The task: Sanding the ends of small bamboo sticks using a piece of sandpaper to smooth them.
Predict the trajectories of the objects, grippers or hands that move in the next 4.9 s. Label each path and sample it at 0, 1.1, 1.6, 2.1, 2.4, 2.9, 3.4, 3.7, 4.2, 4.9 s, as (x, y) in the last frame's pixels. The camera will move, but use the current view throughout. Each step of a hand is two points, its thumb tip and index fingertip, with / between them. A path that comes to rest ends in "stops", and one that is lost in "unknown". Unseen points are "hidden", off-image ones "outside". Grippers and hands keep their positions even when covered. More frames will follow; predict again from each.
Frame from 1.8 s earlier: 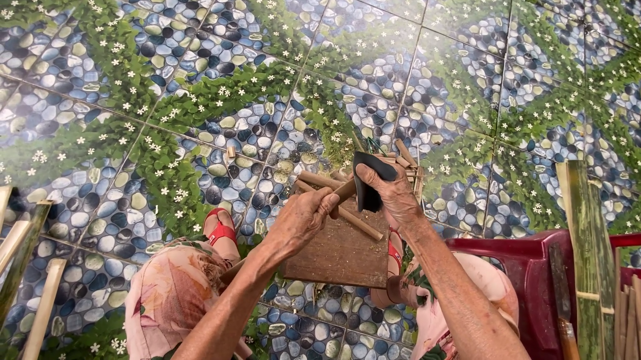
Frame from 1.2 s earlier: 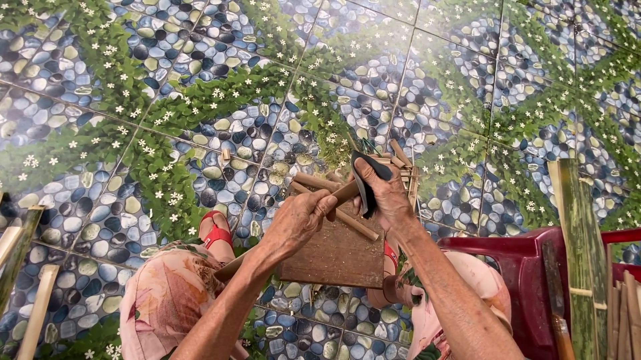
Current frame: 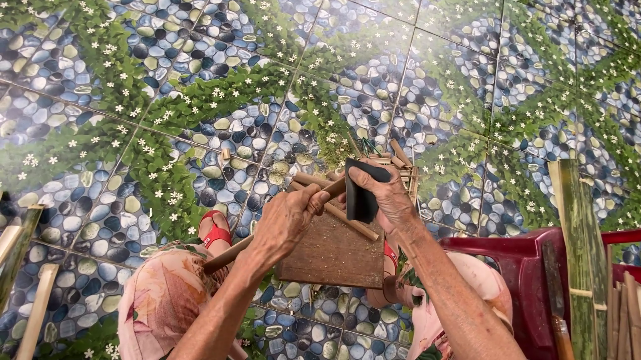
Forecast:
left hand: (324, 192)/(318, 214) (325, 188)/(318, 204) (330, 185)/(324, 210) (331, 185)/(335, 199) (330, 197)/(332, 169) (327, 193)/(325, 190) (330, 196)/(325, 210) (332, 196)/(329, 216) (336, 200)/(330, 219) (332, 195)/(330, 215)
right hand: (346, 170)/(345, 175) (343, 174)/(348, 160) (347, 174)/(348, 163) (354, 167)/(348, 163) (350, 159)/(350, 158) (358, 165)/(355, 167) (354, 170)/(357, 168) (353, 171)/(352, 169) (352, 170)/(351, 173) (345, 167)/(345, 166)

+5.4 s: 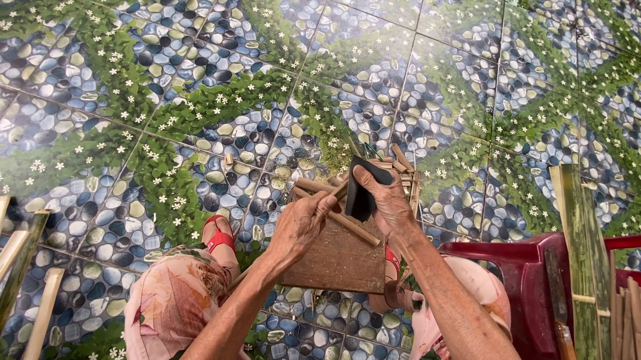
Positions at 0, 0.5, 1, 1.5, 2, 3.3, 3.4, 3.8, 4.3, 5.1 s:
flat brown bamboo stick: (335, 195) (325, 190) (322, 199) (327, 200) (320, 193) (262, 222) (260, 222) (260, 217) (259, 216) (256, 223)
left hand: (336, 196)/(329, 220) (333, 197)/(327, 186) (333, 202)/(328, 193) (332, 206)/(327, 199) (326, 197)/(319, 193) (327, 199)/(320, 195) (326, 195)/(320, 198) (328, 196)/(322, 186) (323, 195)/(320, 180) (328, 202)/(323, 190)
right hand: (354, 164)/(353, 171) (353, 171)/(346, 164) (344, 176)/(349, 167) (360, 162)/(355, 171) (349, 170)/(350, 170) (344, 171)/(348, 174) (346, 171)/(350, 171) (353, 169)/(357, 169) (360, 162)/(360, 165) (340, 174)/(344, 172)

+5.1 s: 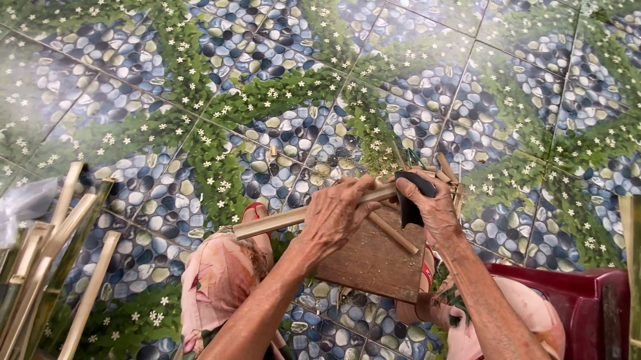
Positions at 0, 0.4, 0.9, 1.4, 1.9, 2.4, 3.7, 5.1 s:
black sandpaper piece: (411, 199) (412, 197) (429, 187) (413, 195) (412, 195) (416, 194) (347, 253) (353, 247)
flat brown bamboo stick: (304, 214) (303, 213) (310, 215) (372, 190) (377, 198) (384, 198) (327, 195) (343, 193)
left hand: (376, 203)/(374, 190) (376, 199)/(368, 192) (383, 201)/(376, 192) (371, 186)/(368, 201) (380, 195)/(376, 208) (382, 196)/(387, 203) (315, 142)/(329, 150) (344, 163)/(352, 166)
right hand: (391, 177)/(395, 175) (389, 175)/(390, 171) (429, 159)/(420, 163) (398, 176)/(400, 174) (398, 176)/(397, 175) (404, 176)/(393, 185) (329, 248)/(336, 250) (339, 239)/(341, 243)

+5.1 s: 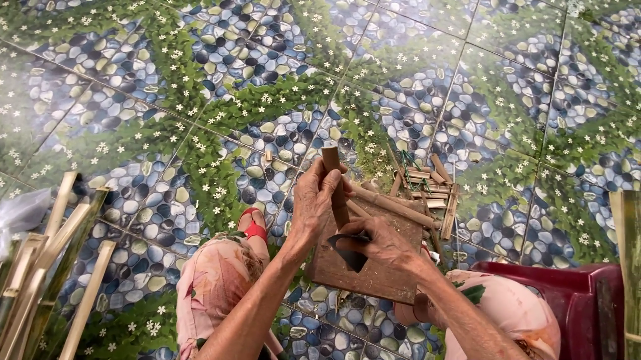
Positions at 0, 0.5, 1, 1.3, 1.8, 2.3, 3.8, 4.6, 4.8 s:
black sandpaper piece: (350, 251) (405, 196) (403, 203) (402, 199) (403, 194) (396, 200) (427, 194) (419, 189) (418, 190)
flat brown bamboo stick: (338, 197) (367, 190) (371, 198) (376, 198) (377, 200) (374, 201) (386, 200) (384, 196) (384, 194)
left hand: (338, 168)/(346, 170) (367, 194)/(373, 199) (374, 201)/(369, 216) (382, 210)/(378, 217) (387, 208)/(377, 219) (382, 207)/(381, 215) (387, 208)/(382, 211) (380, 204)/(382, 209) (379, 203)/(381, 210)
right hand: (335, 243)/(338, 247) (378, 178)/(382, 175) (377, 190)/(379, 185) (385, 186)/(386, 185) (389, 180)/(388, 185) (376, 184)/(378, 186) (423, 173)/(411, 174) (412, 176)/(412, 167) (410, 179)/(406, 170)

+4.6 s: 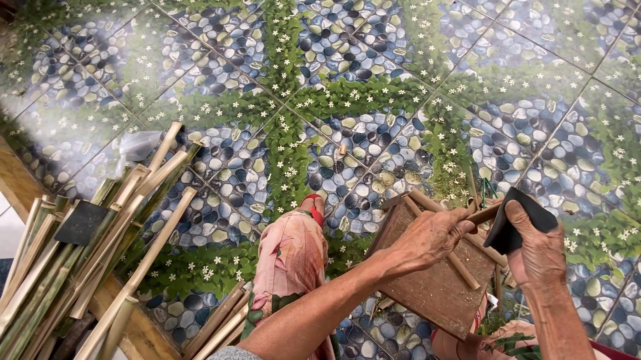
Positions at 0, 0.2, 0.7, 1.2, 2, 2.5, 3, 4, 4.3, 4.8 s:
black sandpaper piece: (514, 222) (513, 223) (517, 220) (509, 225) (517, 224) (513, 225) (512, 231) (519, 247) (515, 243) (513, 240)
flat brown bamboo stick: (476, 218) (476, 216) (474, 223) (472, 216) (476, 221) (469, 223) (475, 226) (473, 234) (475, 229) (478, 229)
left hand: (469, 225)/(468, 231) (468, 224)/(465, 232) (471, 230)/(469, 231) (467, 223)/(463, 229) (470, 227)/(471, 233) (467, 226)/(457, 241) (472, 224)/(459, 244) (466, 229)/(453, 250) stops
right hand: (510, 206)/(511, 198) (508, 208)/(504, 198) (513, 205)/(514, 198) (503, 211)/(501, 200) (514, 209)/(508, 203) (517, 198)/(512, 205) (516, 199)/(499, 211) (509, 220)/(488, 223) (505, 214)/(481, 215) (507, 210)/(483, 215)

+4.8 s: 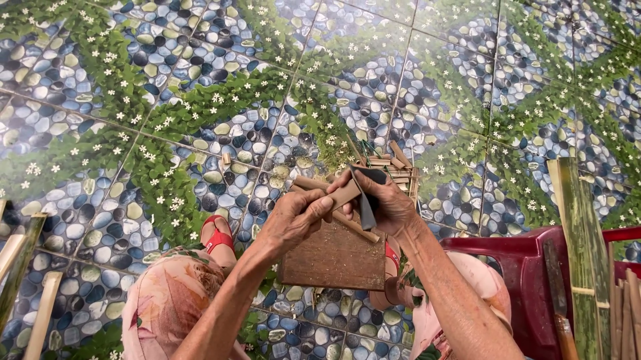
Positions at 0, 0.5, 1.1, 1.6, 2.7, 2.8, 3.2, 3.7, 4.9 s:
black sandpaper piece: (368, 196) (362, 193) (357, 190) (338, 219) (367, 180) (363, 187) (356, 188) (349, 195) (307, 256)
flat brown bamboo stick: (338, 198) (330, 199) (323, 195) (281, 204) (325, 186) (327, 195) (306, 174) (314, 174) (284, 208)
left hand: (332, 197)/(326, 223) (328, 197)/(322, 216) (326, 188)/(322, 211) (267, 161)/(278, 159) (289, 182)/(288, 195) (309, 210)/(297, 211) (305, 187)/(306, 185) (311, 186)/(317, 196) (263, 156)/(290, 165)
right hand: (354, 172)/(340, 183) (346, 173)/(339, 185) (339, 169)/(334, 169) (321, 205)/(312, 199) (357, 186)/(353, 184) (353, 191)/(349, 190) (344, 174)/(339, 173) (337, 174)/(326, 168) (293, 251)/(288, 252)

